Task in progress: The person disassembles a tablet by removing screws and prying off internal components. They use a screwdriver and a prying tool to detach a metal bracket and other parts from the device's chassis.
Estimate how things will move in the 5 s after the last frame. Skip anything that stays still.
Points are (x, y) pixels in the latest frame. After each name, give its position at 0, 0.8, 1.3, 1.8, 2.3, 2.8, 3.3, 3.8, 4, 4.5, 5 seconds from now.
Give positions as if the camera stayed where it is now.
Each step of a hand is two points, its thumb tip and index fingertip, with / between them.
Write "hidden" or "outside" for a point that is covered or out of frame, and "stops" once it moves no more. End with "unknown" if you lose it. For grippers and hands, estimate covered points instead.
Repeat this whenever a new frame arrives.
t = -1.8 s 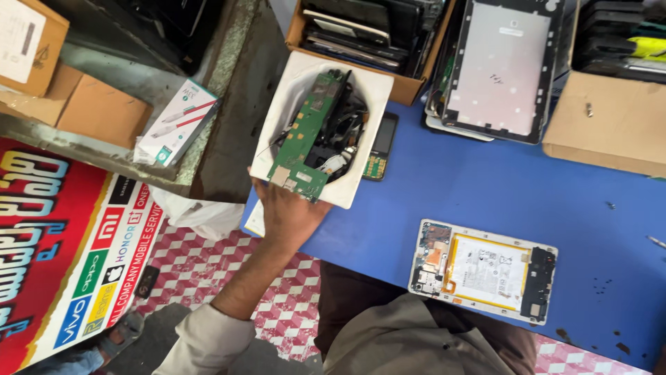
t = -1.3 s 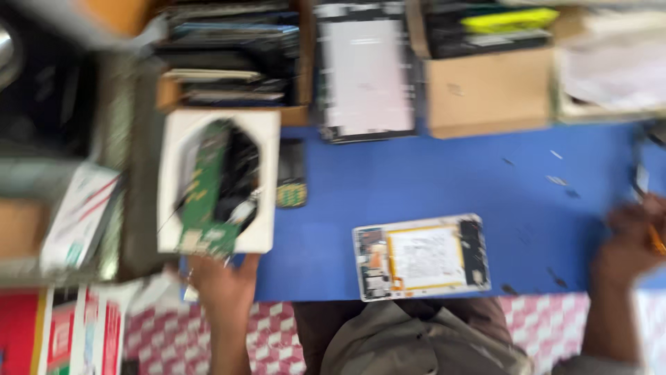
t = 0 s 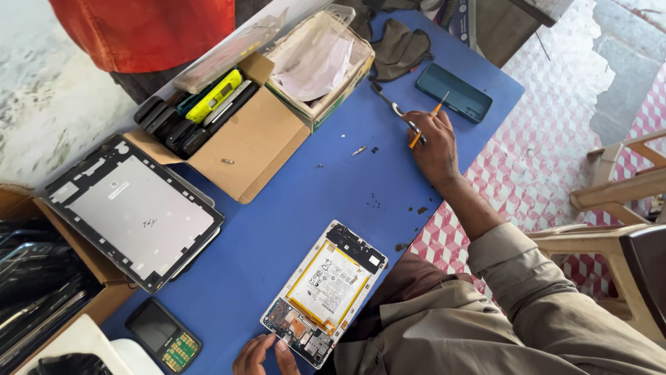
orange precision screwdriver: (428, 122) (458, 122) (447, 125) (398, 150) (407, 147) (407, 140) (402, 141) (402, 147) (407, 142) (436, 124) (447, 122)
left hand: (281, 338)/(273, 337) (274, 333)/(264, 333) (273, 332)/(248, 320) (275, 336)/(251, 320) (272, 339)/(251, 322) stops
right hand: (411, 130)/(407, 116) (439, 116)/(436, 113) (434, 127)/(426, 121) (398, 157)/(387, 157) (398, 154)/(393, 156) (386, 147)/(391, 151) (397, 155)/(390, 155) (400, 152)/(392, 159) (402, 147)/(395, 153) (397, 133)/(416, 112) (420, 125)/(431, 110)

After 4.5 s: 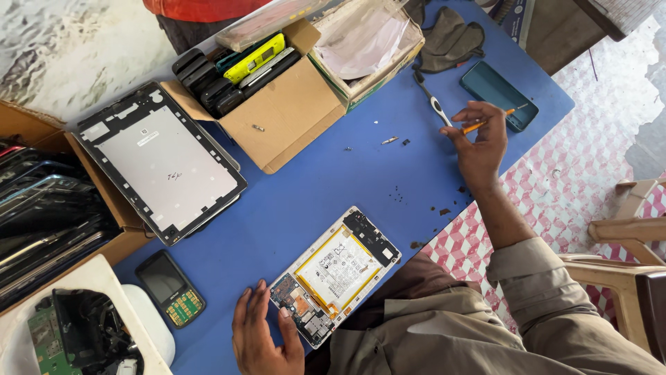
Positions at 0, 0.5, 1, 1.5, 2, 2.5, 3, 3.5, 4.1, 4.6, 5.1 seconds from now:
orange precision screwdriver: (489, 120) (501, 121) (597, 144) (579, 152) (496, 157) (446, 132) (417, 120) (410, 143) (287, 299) (278, 299) (281, 297)
small silver metal bracket: (389, 141) (389, 141) (389, 141) (389, 141) (389, 141) (389, 141) (393, 145) (391, 167) hidden hidden hidden
left hand: (282, 310)/(265, 291) (283, 310)/(267, 291) (284, 307)/(260, 292) (288, 309)/(263, 293) (289, 310)/(264, 296) (283, 308)/(265, 295) (267, 320)/(253, 315) (275, 312)/(257, 302) (272, 336)/(245, 333) (274, 337)/(258, 338) outside
right hand: (444, 125)/(470, 104) (470, 120)/(486, 105) (567, 141)/(578, 128) (545, 143)/(553, 139) (490, 162)/(473, 146) (432, 138)/(426, 127) (406, 142)/(403, 135) (403, 163)/(393, 157) (295, 309)/(272, 317) (281, 313)/(263, 317) (276, 316)/(263, 318)

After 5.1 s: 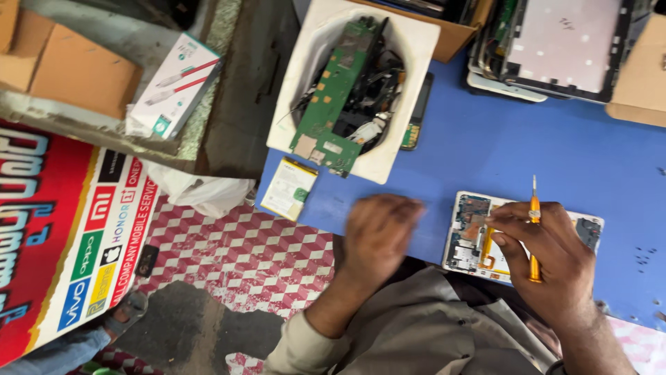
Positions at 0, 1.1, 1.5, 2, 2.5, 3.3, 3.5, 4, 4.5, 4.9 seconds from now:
orange precision screwdriver: (535, 231) outside outside outside outside (611, 271) (576, 261) (542, 251) (623, 257) (634, 260)
tiny black tablet component: (661, 171) (661, 171) (661, 171) (661, 171) outside (577, 270) (521, 271) hidden hidden hidden
left hand: (417, 216)/(418, 208) (345, 196)/(350, 178) (406, 204)/(412, 196) (429, 212)/(434, 203) (442, 210)/(447, 202) (524, 284)/(534, 264) (513, 278)/(515, 267) (436, 239)/(432, 234) (366, 198)/(357, 193) (379, 193)/(361, 187)
right hand: (499, 231)/(497, 222) outside outside outside outside (556, 278)/(573, 275) (520, 277)/(536, 273) (491, 260)/(501, 253) (567, 243)/(578, 245) (573, 242)/(588, 252)

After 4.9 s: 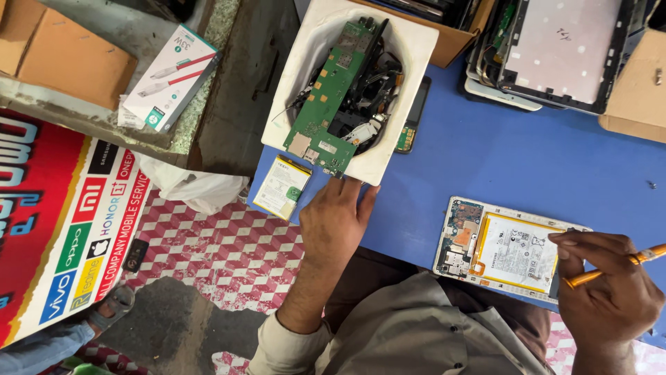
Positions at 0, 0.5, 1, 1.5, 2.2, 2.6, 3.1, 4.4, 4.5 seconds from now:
opened white tablet with exposed battery: (511, 253) (511, 253) (511, 253) (511, 253) (511, 253) (514, 249) (509, 217) (480, 227) (479, 228)
orange precision screwdriver: (619, 266) (636, 275) outside outside outside outside outside (629, 283) (632, 281)
left hand: (376, 186)/(358, 179) (368, 193)/(355, 179) (420, 215)/(417, 212) (443, 208)/(456, 191) (440, 287)/(469, 195) (459, 272)/(481, 185) (448, 248)/(474, 158) (499, 246)/(486, 233) (509, 242)/(499, 225)
right hand: (562, 246)/(576, 256) (593, 253)/(600, 258) outside outside outside outside outside (631, 280)/(602, 260) (631, 281)/(601, 258)

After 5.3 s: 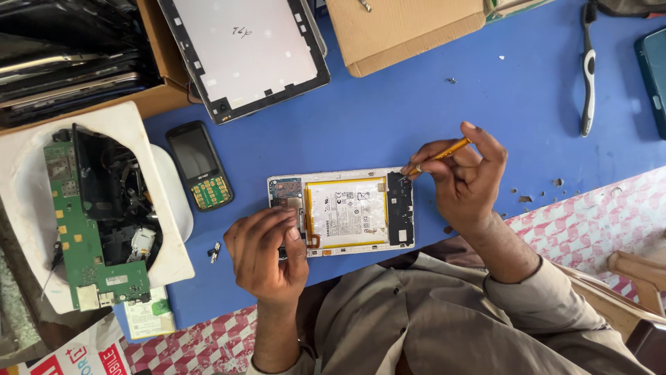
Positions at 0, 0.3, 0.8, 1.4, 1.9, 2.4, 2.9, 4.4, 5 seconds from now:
orange precision screwdriver: (439, 155) (432, 156) (422, 163) (408, 170) (408, 174) (400, 178) (406, 172) (411, 166) (405, 186)
left hand: (292, 224)/(291, 222) (288, 222)/(289, 221) (287, 219)/(288, 217) (292, 213)/(289, 205) (300, 213)/(290, 199) (301, 213)/(290, 199) (305, 212)/(292, 198) (304, 210)/(286, 194) (359, 214)/(348, 200)
right hand: (430, 163)/(466, 128) (418, 162)/(455, 132) (410, 165)/(439, 142) (393, 172)/(419, 152) (405, 171)/(415, 165) (394, 180)/(405, 176) (394, 184)/(414, 163) (391, 172)/(418, 150) (404, 182)/(417, 183)

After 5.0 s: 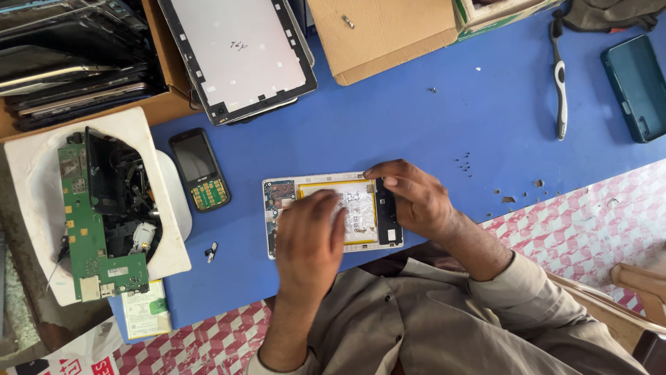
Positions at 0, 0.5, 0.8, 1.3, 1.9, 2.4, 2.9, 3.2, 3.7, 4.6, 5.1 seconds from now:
orange precision screwdriver: (384, 180) (392, 172) (391, 172) (391, 167) (400, 165) (401, 160) (399, 160) (397, 164) stops
left hand: (345, 211)/(334, 197) (384, 185)/(371, 170) (380, 185)/(369, 175) (380, 183)/(367, 167) (383, 182)/(371, 172) (381, 184)/(370, 168) (380, 184)/(368, 169) (378, 186)/(368, 172) (378, 183)/(366, 171) (376, 186)/(366, 173) (379, 185)/(366, 177)
right hand: (385, 180)/(391, 174) (384, 179)/(406, 158) (389, 175)/(402, 156) (383, 180)/(400, 153) (397, 168)/(414, 147) (396, 167)/(415, 140) (395, 165)/(411, 141) (389, 170)/(405, 146) (392, 169)/(404, 149) (381, 175)/(403, 148) (393, 168)/(405, 148)

